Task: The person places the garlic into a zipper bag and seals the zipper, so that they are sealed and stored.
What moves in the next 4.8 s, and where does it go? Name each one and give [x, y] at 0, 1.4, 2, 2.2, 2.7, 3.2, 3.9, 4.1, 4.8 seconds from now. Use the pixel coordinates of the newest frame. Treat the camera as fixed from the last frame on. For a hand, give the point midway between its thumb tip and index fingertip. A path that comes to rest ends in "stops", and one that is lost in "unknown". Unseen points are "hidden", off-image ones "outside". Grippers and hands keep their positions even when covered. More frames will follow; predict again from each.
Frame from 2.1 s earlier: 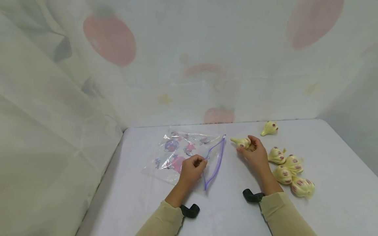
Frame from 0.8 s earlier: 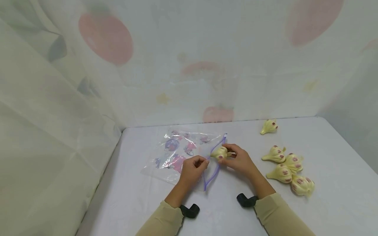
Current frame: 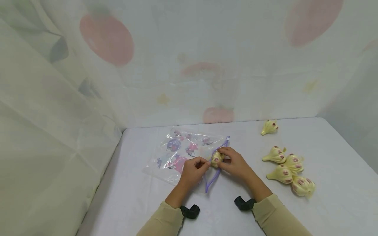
garlic bulb: [217, 159] [206, 155] stops
garlic bulb: [277, 155] [277, 155] [277, 155] [277, 155] [277, 155] [273, 152] [244, 154] [242, 151] [240, 148]
right hand: [214, 158] [211, 158] [236, 143] [252, 138] [276, 141] [271, 150] [240, 154] [238, 150] [233, 148]

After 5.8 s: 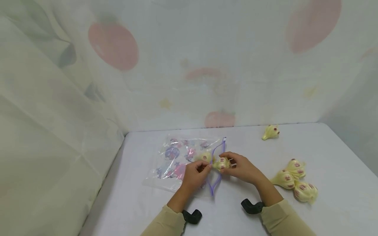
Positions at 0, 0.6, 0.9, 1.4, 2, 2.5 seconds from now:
garlic bulb: [222, 164] [221, 159] [219, 160] [213, 160] [207, 160] [206, 158]

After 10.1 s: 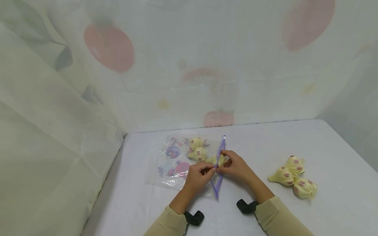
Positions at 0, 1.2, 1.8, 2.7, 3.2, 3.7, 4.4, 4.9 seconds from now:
garlic bulb: [219, 161] [208, 155] stops
garlic bulb: [283, 176] [283, 176] [283, 176] [276, 177] [252, 167] [248, 163] [242, 158] [240, 155]
right hand: [215, 161] [214, 159] [234, 158] [269, 177] [244, 164] [236, 161] [237, 156] [234, 153]

